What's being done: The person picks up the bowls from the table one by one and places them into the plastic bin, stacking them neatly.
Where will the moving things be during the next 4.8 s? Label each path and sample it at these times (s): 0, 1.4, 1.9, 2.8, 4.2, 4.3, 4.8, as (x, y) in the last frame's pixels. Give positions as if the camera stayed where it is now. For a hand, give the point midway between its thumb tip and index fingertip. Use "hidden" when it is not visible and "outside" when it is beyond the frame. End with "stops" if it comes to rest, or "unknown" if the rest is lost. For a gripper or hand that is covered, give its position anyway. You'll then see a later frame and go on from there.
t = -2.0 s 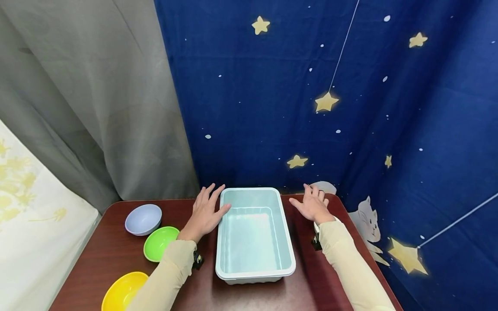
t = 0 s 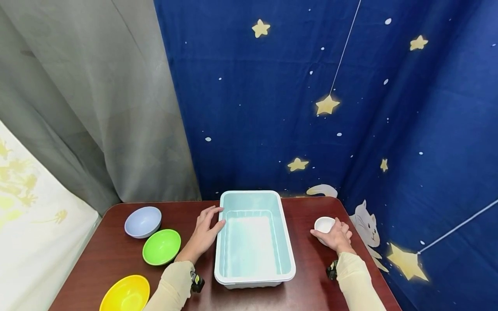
small white bowl: (327, 230) (326, 222) (322, 210) (305, 197) (269, 190) (266, 189) (256, 198)
right hand: (322, 227) (320, 218) (315, 206) (297, 192) (262, 187) (259, 188) (249, 197)

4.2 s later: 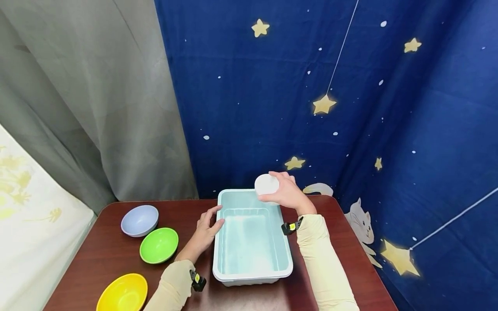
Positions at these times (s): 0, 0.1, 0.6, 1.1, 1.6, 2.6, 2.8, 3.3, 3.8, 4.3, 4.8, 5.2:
small white bowl: (268, 187) (264, 187) (255, 196) (249, 200) (249, 205) (247, 215) (246, 218) stops
right hand: (260, 186) (257, 187) (247, 195) (242, 200) (240, 203) (238, 212) (238, 214) (235, 221) (233, 224) (235, 224) stops

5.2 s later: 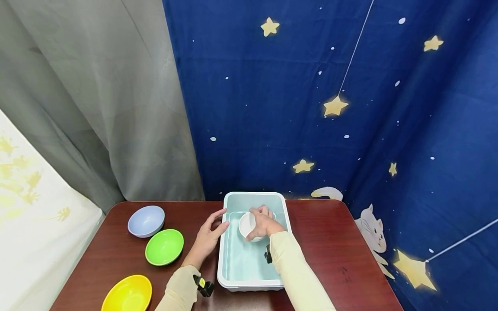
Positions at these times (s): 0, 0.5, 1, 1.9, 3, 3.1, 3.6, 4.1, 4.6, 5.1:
green bowl: (165, 247) (165, 247) (165, 247) (165, 247) (165, 247) (165, 247) (166, 246) (168, 245) (169, 241) (172, 234)
left hand: (223, 216) (223, 216) (217, 214) (188, 217) (166, 231) (167, 232) (169, 240) (169, 243) (171, 240) (174, 230)
right hand: (243, 225) (245, 217) (247, 212) (274, 213) (280, 218) stops

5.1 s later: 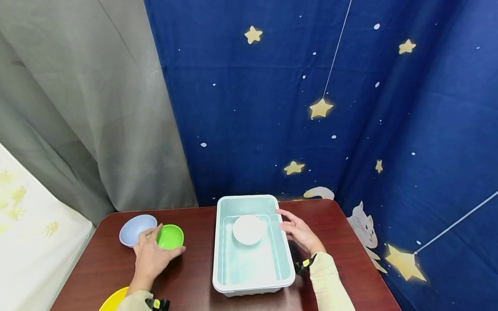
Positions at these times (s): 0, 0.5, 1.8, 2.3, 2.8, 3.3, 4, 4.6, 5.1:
green bowl: (166, 241) (172, 230) (199, 217) (214, 209) (228, 204) (237, 199) (245, 199) (249, 204) (251, 211)
left hand: (168, 237) (174, 225) (203, 213) (216, 206) (231, 201) (239, 197) (247, 196) (250, 202) (252, 208)

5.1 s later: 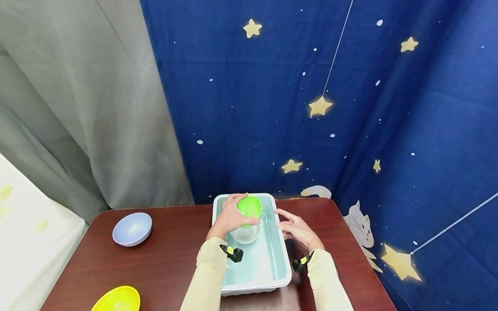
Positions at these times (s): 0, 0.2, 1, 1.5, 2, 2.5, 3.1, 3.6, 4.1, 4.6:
green bowl: (247, 210) (247, 210) (246, 218) (246, 223) (245, 226) stops
left hand: (249, 207) (249, 208) (248, 216) (247, 220) (247, 224) (248, 225) (249, 227) (250, 221) (250, 211) (241, 197)

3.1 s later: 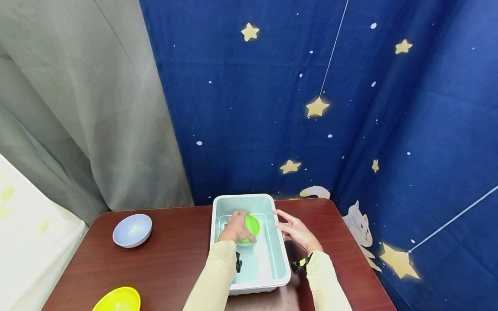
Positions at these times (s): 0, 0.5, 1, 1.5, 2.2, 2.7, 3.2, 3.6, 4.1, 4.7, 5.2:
left hand: (249, 227) (249, 222) (249, 211) (240, 197) (214, 195) (192, 202) (165, 216) (145, 232) (125, 249) (118, 271) (121, 282)

